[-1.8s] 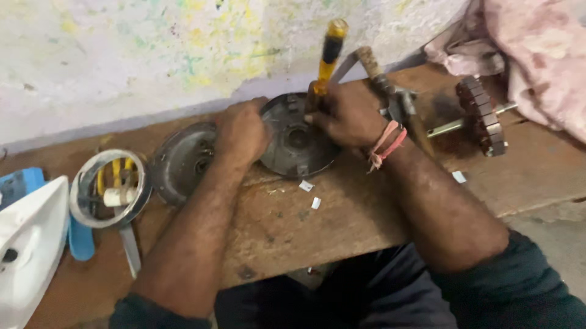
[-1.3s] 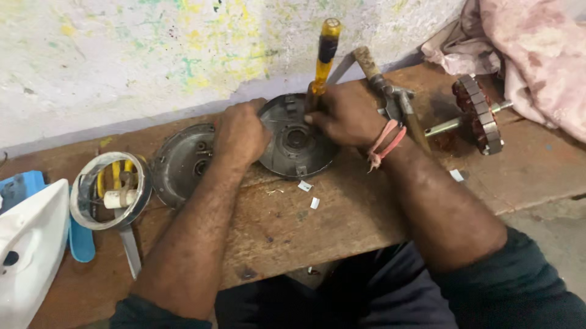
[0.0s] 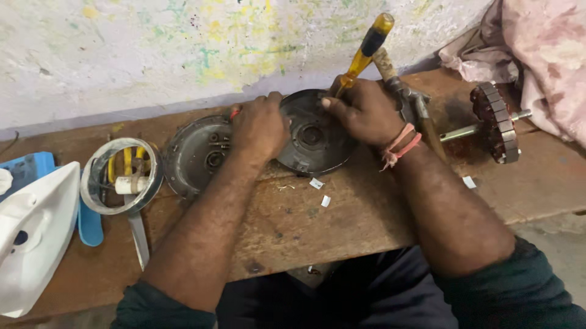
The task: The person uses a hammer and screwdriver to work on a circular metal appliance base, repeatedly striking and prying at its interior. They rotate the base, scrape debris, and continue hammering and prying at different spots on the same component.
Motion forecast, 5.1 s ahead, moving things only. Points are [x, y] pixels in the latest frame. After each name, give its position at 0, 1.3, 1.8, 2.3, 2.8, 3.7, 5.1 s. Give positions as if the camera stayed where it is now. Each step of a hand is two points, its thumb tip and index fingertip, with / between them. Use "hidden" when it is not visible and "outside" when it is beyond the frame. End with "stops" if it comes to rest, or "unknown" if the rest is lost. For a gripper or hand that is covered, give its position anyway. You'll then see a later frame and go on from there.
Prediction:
yellow and black screwdriver: [352, 73] [341, 74] [331, 78] [344, 70] [301, 75] [253, 93] [286, 138]
left hand: [287, 119]/[277, 103] [284, 120]/[285, 101] [283, 120]/[285, 99] [284, 118]/[276, 98] [303, 105]/[310, 81] [274, 108]/[265, 99] [304, 152]/[315, 144]
right hand: [327, 103]/[334, 103] [321, 110]/[329, 111] [321, 111]/[325, 103] [324, 100]/[336, 98] [309, 113]/[312, 98] [340, 105]/[338, 87] [343, 103]/[335, 87]

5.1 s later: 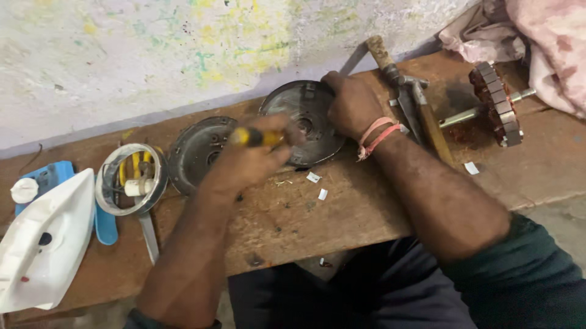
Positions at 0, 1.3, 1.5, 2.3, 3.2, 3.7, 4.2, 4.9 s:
yellow and black screwdriver: [270, 138] [278, 146] [288, 145] [269, 137] [271, 136] [268, 135] [274, 135] [286, 128]
left hand: [289, 150]/[299, 142] [289, 163]/[305, 143] [300, 154]/[310, 140] [287, 143]/[299, 136] [287, 143]/[297, 134] [289, 141]/[297, 134] [292, 141]/[302, 132] [297, 139]/[299, 133]

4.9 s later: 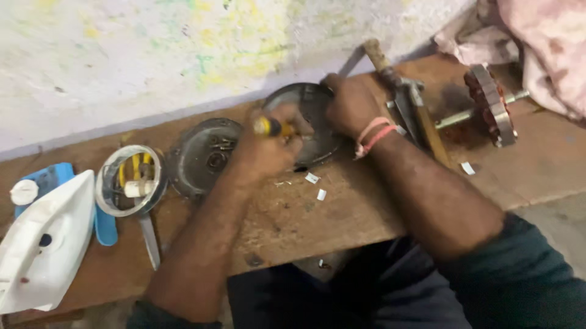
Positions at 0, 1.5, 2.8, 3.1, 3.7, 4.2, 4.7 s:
yellow and black screwdriver: [285, 130] [217, 88] [253, 103] [247, 104] stops
dark round metal motor cover: [302, 124] [317, 71] [305, 101] [302, 102] stops
left hand: [295, 141]/[298, 134] [243, 87]/[241, 74] [278, 110]/[269, 99] [274, 108]/[264, 94] [272, 111]/[265, 102] stops
right hand: [331, 101]/[323, 85] [328, 61]/[331, 47] [305, 93]/[327, 65] [323, 88]/[321, 61] [331, 108]/[323, 62] [310, 129]/[332, 47] [322, 121]/[322, 50]

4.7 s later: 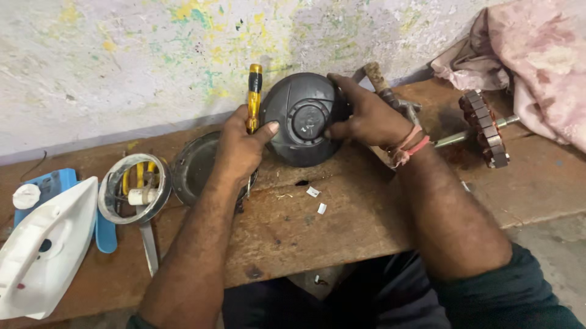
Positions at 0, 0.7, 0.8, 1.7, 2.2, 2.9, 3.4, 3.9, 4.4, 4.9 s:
yellow and black screwdriver: [253, 122] [253, 120] [256, 120] [383, 133] [392, 162] [382, 168] [387, 158] [385, 158] [378, 163] [370, 172]
left hand: [277, 125]/[270, 115] [277, 123]/[270, 114] [279, 122]/[270, 113] [286, 126]/[275, 100] [279, 125]/[270, 101] [278, 125]/[273, 104] [278, 124]/[275, 105] [279, 125]/[275, 102] [279, 125]/[276, 105] [280, 125]/[276, 106]
right hand: [326, 138]/[327, 73] [323, 141]/[333, 76] [323, 139]/[334, 74] [373, 121]/[379, 100] [344, 149]/[347, 139] [341, 157]/[341, 149] [342, 149]/[344, 145] [338, 155]/[339, 149] [337, 150]/[345, 144] [333, 156]/[337, 149]

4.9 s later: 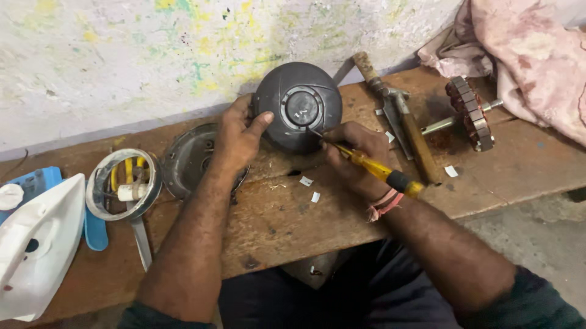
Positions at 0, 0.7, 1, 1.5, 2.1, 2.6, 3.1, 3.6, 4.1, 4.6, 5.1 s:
yellow and black screwdriver: [361, 159] [363, 156] [360, 159] [350, 166] [416, 120] [336, 159] [378, 132] [435, 111] [391, 130] [376, 130] [371, 125]
dark round metal motor cover: [299, 107] [298, 108] [298, 108] [299, 108] [309, 116] stops
left hand: [270, 116]/[266, 98] [269, 116]/[264, 96] [270, 116]/[265, 96] [271, 116]/[266, 96] [281, 121]/[272, 104] [281, 121]/[274, 101] [280, 123]/[273, 104] [279, 121]/[274, 102] [278, 124]/[273, 101] [283, 125]/[274, 101] [283, 123]/[275, 103]
right hand: [324, 145]/[328, 138] [332, 144]/[333, 136] [327, 143]/[332, 138] [326, 152]/[325, 143] [373, 118]/[372, 116] [325, 158]/[321, 147] [342, 136]/[341, 129] [381, 110]/[384, 101] [353, 122]/[355, 112] [346, 125]/[344, 116] [332, 116]/[334, 108]

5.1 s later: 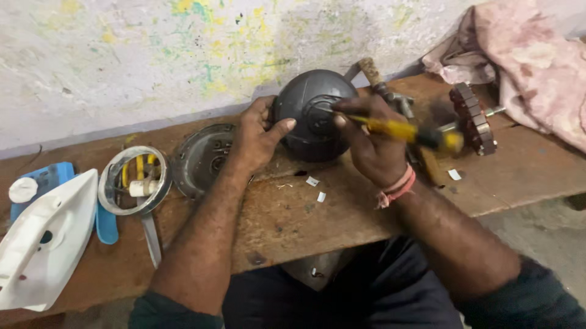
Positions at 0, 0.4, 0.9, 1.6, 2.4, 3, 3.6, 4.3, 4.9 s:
yellow and black screwdriver: [379, 125] [313, 142] [327, 119] [405, 59] [392, 55] [371, 80] [341, 145] [338, 145] [336, 155]
dark round metal motor cover: [317, 115] [316, 111] [311, 114] [324, 116] [315, 120] [314, 132] [310, 132] stops
left hand: [290, 122]/[282, 103] [291, 123]/[285, 100] [290, 124]/[283, 103] [302, 129]/[292, 101] [323, 153]/[325, 146] [287, 133]/[274, 108] [283, 136]/[274, 105] [279, 138]/[269, 123] [280, 140]/[269, 121]
right hand: [341, 115]/[343, 108] [315, 115]/[314, 106] [308, 116]/[309, 110] [395, 68]/[384, 74] [382, 73]/[375, 74] [343, 102]/[340, 102] [328, 153]/[321, 142] [315, 158]/[306, 147] [318, 159]/[313, 146]

